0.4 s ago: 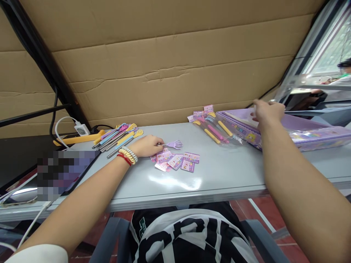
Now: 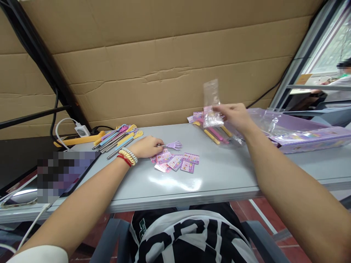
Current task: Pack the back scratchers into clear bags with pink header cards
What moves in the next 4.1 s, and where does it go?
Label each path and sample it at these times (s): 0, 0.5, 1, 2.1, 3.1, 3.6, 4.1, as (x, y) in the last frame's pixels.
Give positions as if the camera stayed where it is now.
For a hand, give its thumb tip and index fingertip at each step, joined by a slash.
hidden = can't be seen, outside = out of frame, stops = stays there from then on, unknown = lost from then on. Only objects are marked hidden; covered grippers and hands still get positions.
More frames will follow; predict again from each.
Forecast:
purple back scratcher: (165, 145) (163, 143) (163, 142) (167, 138) (168, 140) (168, 136) (168, 131)
clear plastic bag: (213, 106) (183, 128) (192, 140) (218, 110) (198, 118) (198, 119) (194, 117)
left hand: (162, 147)/(164, 150) (161, 145)/(163, 148) (161, 144)/(161, 149) (166, 139)/(166, 143) (166, 142)/(168, 141) (167, 140)/(167, 141) (168, 136)/(170, 134)
right hand: (220, 105)/(214, 111) (200, 137)/(187, 131) (202, 144)/(194, 142) (203, 110)/(212, 111) (192, 125)/(194, 115) (186, 128)/(188, 122) (184, 136)/(183, 127)

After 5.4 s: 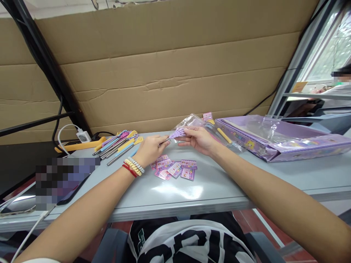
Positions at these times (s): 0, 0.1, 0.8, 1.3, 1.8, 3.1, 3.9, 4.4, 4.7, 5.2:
purple back scratcher: (170, 137) (172, 137) (180, 131) (182, 132) (184, 132) (159, 137) (162, 134) (163, 136) (162, 134) (161, 132)
clear plastic bag: (189, 126) (191, 126) (196, 123) (197, 124) (191, 128) (148, 131) (159, 129) (160, 134) (159, 131) (157, 127)
left hand: (169, 142)/(170, 142) (170, 143)/(172, 140) (169, 141)/(167, 146) (173, 143)/(174, 141) (172, 146)/(170, 130) (154, 127)/(151, 130) (175, 143)/(172, 145) (175, 143)/(171, 140) stops
right hand: (182, 130)/(181, 132) (180, 131)/(181, 132) (186, 127)/(189, 126) (196, 113)/(182, 127) (178, 131)/(175, 138) (178, 162)/(172, 151) (173, 161)/(170, 141) (175, 159)/(168, 135) (174, 161)/(165, 137) (173, 159)/(169, 131)

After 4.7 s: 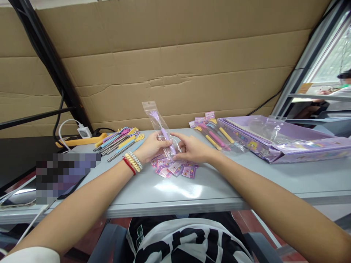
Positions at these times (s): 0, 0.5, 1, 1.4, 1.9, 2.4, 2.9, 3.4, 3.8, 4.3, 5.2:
purple back scratcher: (163, 131) (162, 130) (155, 127) (155, 124) (165, 124) (171, 130) (158, 127) (162, 125) (169, 131) stops
clear plastic bag: (160, 129) (159, 125) (152, 123) (152, 120) (162, 119) (170, 124) (158, 123) (164, 121) (173, 126) (176, 127) (177, 125)
pink header card: (191, 164) (191, 164) (191, 164) (191, 164) (191, 164) (191, 164) (191, 164) (191, 164) (191, 164) (191, 164) (195, 139)
left hand: (176, 142)/(171, 136) (175, 140)/(171, 137) (168, 136)/(164, 135) (171, 137)/(165, 133) (178, 146)/(174, 139) (177, 161)/(180, 144) (163, 142)/(161, 138) (161, 141)/(162, 138) (162, 146)/(164, 144) (159, 145)/(165, 142) (156, 140)/(163, 135)
right hand: (174, 159)/(167, 135) (173, 157)/(171, 129) (175, 170)/(163, 139) (173, 152)/(172, 155) (174, 152)/(178, 147) (171, 155)/(183, 150) (190, 141)/(194, 143) (193, 148)/(195, 145) (210, 136)/(213, 136) (206, 135)/(209, 136) (192, 145)/(191, 138)

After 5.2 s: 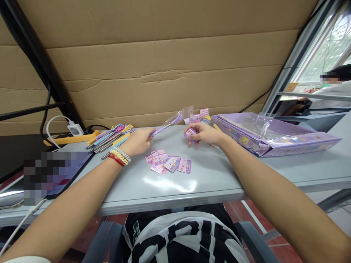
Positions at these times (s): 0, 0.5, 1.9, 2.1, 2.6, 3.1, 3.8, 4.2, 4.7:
purple back scratcher: (166, 126) (167, 126) (176, 138) (175, 135) (170, 131) stops
clear plastic bag: (172, 122) (172, 122) (181, 135) (179, 133) (174, 129) stops
pink header card: (190, 134) (187, 138) (211, 121) (213, 120) (202, 117) (200, 118) (198, 117) (204, 119) (200, 123)
left hand: (151, 137)/(158, 132) (151, 138)/(157, 134) (157, 144)/(165, 141) (157, 143)/(163, 139) stops
right hand: (187, 141)/(186, 135) (190, 145)/(187, 136) (207, 125)/(209, 124) (209, 122)/(205, 122) (195, 119)/(196, 121) (195, 120)/(195, 124) (195, 117)/(190, 116) (200, 113)/(196, 117) (195, 121)/(195, 125)

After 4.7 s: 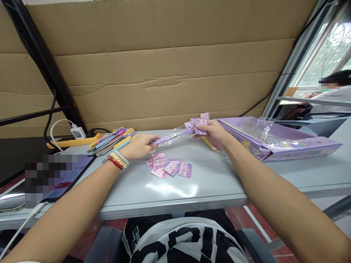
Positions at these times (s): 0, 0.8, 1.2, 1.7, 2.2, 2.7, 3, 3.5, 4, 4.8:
pink header card: (201, 127) (207, 121) (208, 120) (206, 128) (203, 131) (204, 130) (203, 130) (200, 130) (196, 129) (193, 132)
left hand: (157, 145)/(162, 142) (157, 145)/(161, 142) (157, 144)/(161, 141) (155, 148)/(158, 147) stops
right hand: (196, 126)/(195, 129) (200, 122)/(200, 124) (203, 123)/(205, 122) (200, 132)/(201, 128) (201, 134)/(198, 129) (201, 134)/(198, 129) (202, 132)/(199, 130) (196, 131)/(203, 128) (197, 132)/(199, 131) (197, 135)/(196, 133)

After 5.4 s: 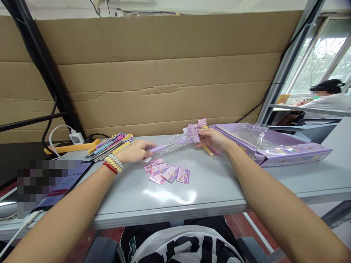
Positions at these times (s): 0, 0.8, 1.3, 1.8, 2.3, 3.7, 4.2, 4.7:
purple back scratcher: (167, 145) (164, 129) (172, 126) (159, 131) (163, 135) (212, 134) (212, 134) (210, 132)
clear plastic bag: (173, 143) (167, 126) (176, 114) (157, 128) (159, 128) (211, 133) (211, 133) (209, 130)
pink header card: (193, 135) (179, 108) (185, 91) (148, 104) (149, 107) (202, 121) stops
left hand: (154, 155)/(157, 153) (160, 145)/(160, 143) (170, 147)/(170, 141) (171, 152)/(167, 147) (173, 153)/(171, 151) (160, 146)/(160, 143) (152, 149)/(155, 145) (139, 146)/(141, 147)
right hand: (196, 133)/(194, 135) (185, 134)/(190, 137) (167, 150)/(170, 155) (171, 154)/(170, 146) (166, 160)/(181, 158) (217, 145)/(218, 143) (215, 141)/(216, 139) (201, 134)/(200, 132)

